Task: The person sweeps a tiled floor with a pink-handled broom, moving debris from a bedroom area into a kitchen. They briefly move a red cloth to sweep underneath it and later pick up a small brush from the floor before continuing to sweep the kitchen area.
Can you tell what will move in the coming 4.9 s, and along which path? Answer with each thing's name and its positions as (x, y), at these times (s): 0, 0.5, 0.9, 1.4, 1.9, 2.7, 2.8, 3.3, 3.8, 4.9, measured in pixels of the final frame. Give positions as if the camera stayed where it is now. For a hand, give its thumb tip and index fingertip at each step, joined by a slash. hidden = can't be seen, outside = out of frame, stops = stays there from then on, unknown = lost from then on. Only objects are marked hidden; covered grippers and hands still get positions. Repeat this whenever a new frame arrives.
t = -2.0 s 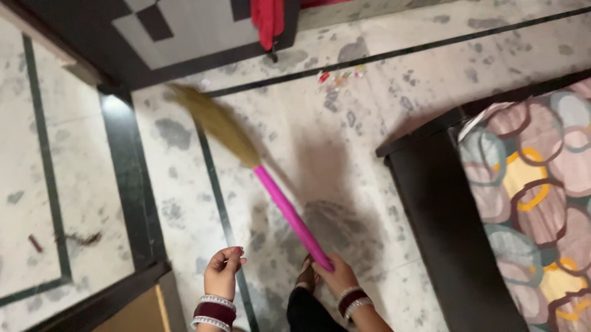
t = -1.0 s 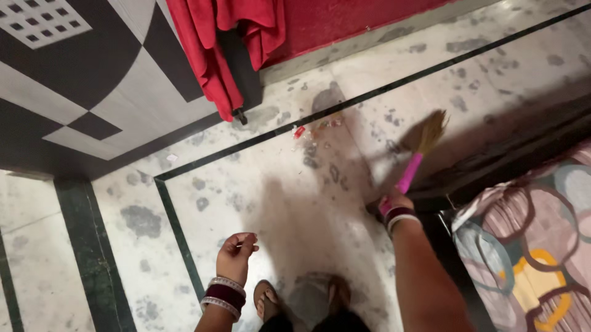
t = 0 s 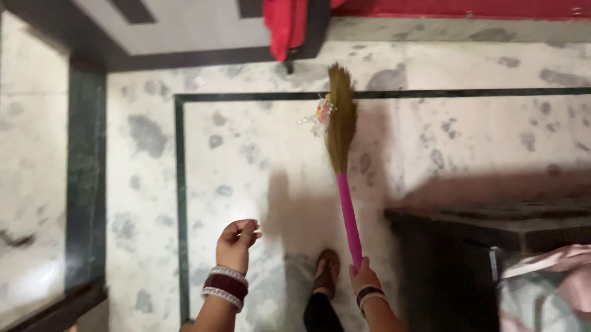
pink-handled grass broom: (342, 175) (214, 189) (88, 220) outside outside (155, 175) (222, 169) (440, 212) (293, 224) (381, 241)
small pile of wrappers and debris: (321, 113) (182, 126) (54, 178) outside stops
left hand: (251, 224)/(253, 224) (118, 287)/(129, 286) outside/(57, 331) outside outside (146, 302)/(153, 299) (167, 300)/(174, 297) (196, 297)/(204, 293) (149, 319)/(159, 315) (141, 321)/(151, 317)
right hand: (352, 267)/(360, 267) (244, 274)/(254, 265) (156, 284)/(166, 268) (25, 293)/(26, 271) outside/(4, 279) (238, 303)/(249, 293) (278, 298)/(279, 290) (409, 238)/(397, 252) (288, 289)/(313, 275) (350, 298)/(333, 316)

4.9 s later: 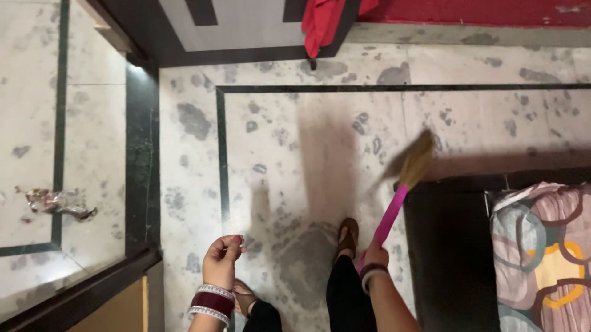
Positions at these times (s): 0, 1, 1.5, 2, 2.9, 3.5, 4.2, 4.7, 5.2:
pink-handled grass broom: (402, 190) (373, 133) (485, 164) (431, 117) (538, 114) (538, 134) (452, 70) (522, 115) (521, 137)
left hand: (236, 238)/(239, 239) (343, 173)/(341, 176) (376, 149)/(372, 152) (376, 124)/(375, 125) (415, 83)/(411, 86) (463, 61)/(457, 66) (428, 85)/(424, 88) (421, 91)/(416, 94) (442, 84)/(438, 87)
right hand: (379, 234)/(366, 249) (379, 212)/(378, 219) (447, 163)/(437, 165) (423, 163)/(423, 174) (526, 159)/(514, 169) (516, 149)/(510, 149) (442, 114)/(436, 126) (468, 142)/(462, 147) (486, 147)/(480, 149)

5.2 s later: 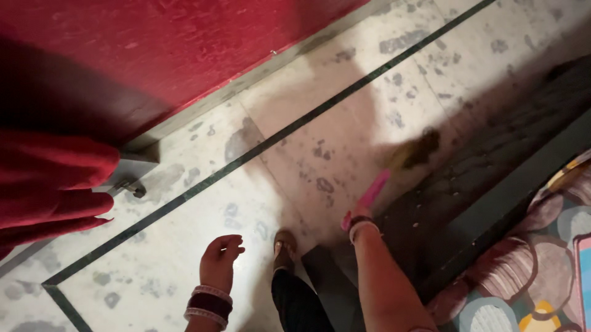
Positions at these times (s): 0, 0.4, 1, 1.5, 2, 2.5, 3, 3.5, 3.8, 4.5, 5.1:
pink-handled grass broom: (386, 173) (349, 118) (250, 161) (282, 173) (208, 236) (158, 292) outside outside outside outside outside
left hand: (237, 242)/(239, 238) (226, 242)/(228, 239) (192, 272)/(196, 268) (150, 330)/(156, 324) outside outside outside outside outside outside outside
right hand: (357, 199)/(352, 205) (338, 170)/(335, 180) (256, 235)/(264, 239) (276, 272)/(271, 280) (219, 302)/(220, 314) outside outside outside outside outside outside

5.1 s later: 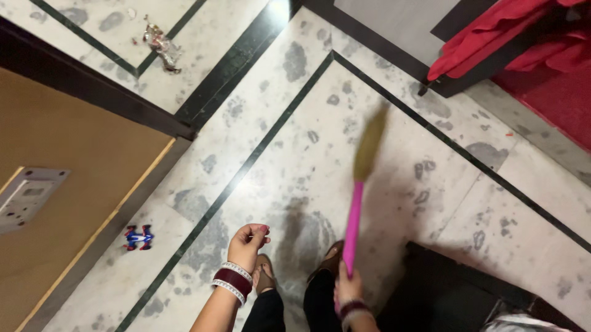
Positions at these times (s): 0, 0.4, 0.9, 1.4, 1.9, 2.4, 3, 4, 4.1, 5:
pink-handled grass broom: (358, 184) (262, 197) (253, 131) (396, 257) outside outside outside outside outside outside
black and grey patterned door: (406, 28) (406, 28) (406, 28) (406, 28) (406, 28) (406, 28) outside outside outside outside
red cloth: (513, 37) (513, 37) (513, 37) (513, 37) (513, 37) (513, 37) outside (544, 21) (535, 33) (399, 149)
left hand: (263, 229)/(266, 230) (232, 245)/(235, 245) (202, 244)/(209, 242) (253, 164)/(262, 167) (452, 80)/(447, 94) outside outside outside outside outside/(581, 138)
right hand: (343, 261)/(340, 270) (273, 259)/(273, 271) (296, 227)/(297, 236) (440, 260)/(410, 244) outside outside outside outside outside outside

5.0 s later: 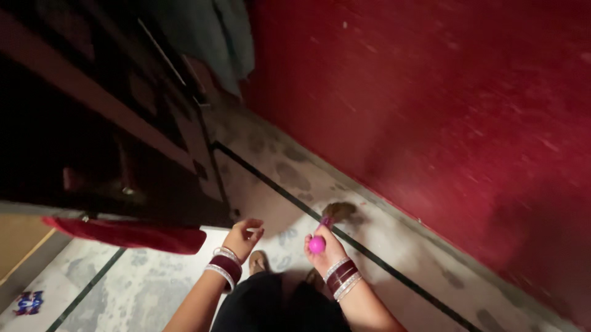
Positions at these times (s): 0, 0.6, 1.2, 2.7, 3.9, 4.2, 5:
pink-handled grass broom: (326, 224) (258, 175) (219, 163) (212, 115) (275, 162) (283, 175) (247, 237)
black and grey patterned door: (102, 120) (90, 115) (90, 115) (90, 115) (67, 168) (82, 171) (67, 175)
red cloth: (129, 234) hidden hidden (95, 249) (67, 258) (60, 260) (14, 252)
left hand: (264, 230)/(262, 223) (235, 200)/(236, 196) (209, 201)/(211, 197) (183, 203)/(185, 198) (178, 232)/(162, 218) (150, 241)/(141, 222) (120, 261)/(101, 256)
right hand: (318, 229)/(319, 232) (250, 215)/(252, 215) (242, 212)/(243, 208) (247, 143)/(255, 143) (338, 195)/(333, 178) (313, 211)/(314, 201) (305, 245)/(296, 236)

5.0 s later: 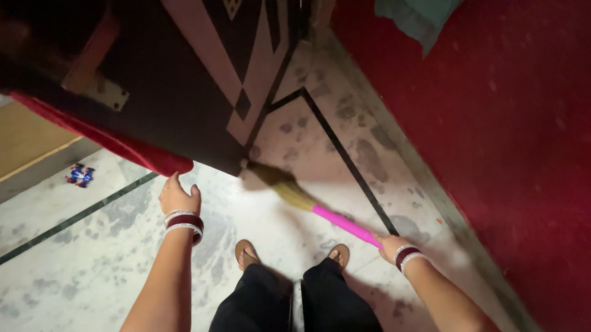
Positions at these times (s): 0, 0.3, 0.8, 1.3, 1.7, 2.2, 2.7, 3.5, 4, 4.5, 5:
pink-handled grass broom: (316, 209) (329, 196) (356, 215) (280, 195) (291, 175) (276, 216) (256, 269) (185, 248) (196, 169) (312, 121) (375, 103)
black and grey patterned door: (175, 69) (175, 69) (149, 44) (133, 8) outside (166, 10) outside outside stops
red cloth: (111, 141) (111, 141) (50, 109) (19, 89) (11, 75) (115, 102) (231, 111) (497, 94) stops
left hand: (194, 185)/(176, 171) (175, 165)/(155, 154) (143, 142)/(121, 133) (111, 108)/(65, 98) (106, 95)/(71, 83) (170, 138)/(135, 112) (156, 165)/(167, 155) (88, 146)/(106, 137) (74, 123)/(93, 115) (172, 160)/(178, 149) (221, 212)/(222, 200)
right hand: (382, 247)/(373, 232) (398, 271)/(396, 249) (378, 274)/(375, 263) (331, 244)/(331, 240) (333, 223)/(334, 227) (321, 188)/(312, 200) (292, 220)/(280, 239) (218, 175)/(208, 208) (234, 90)/(224, 117) (316, 64)/(318, 86) (345, 92)/(364, 115)

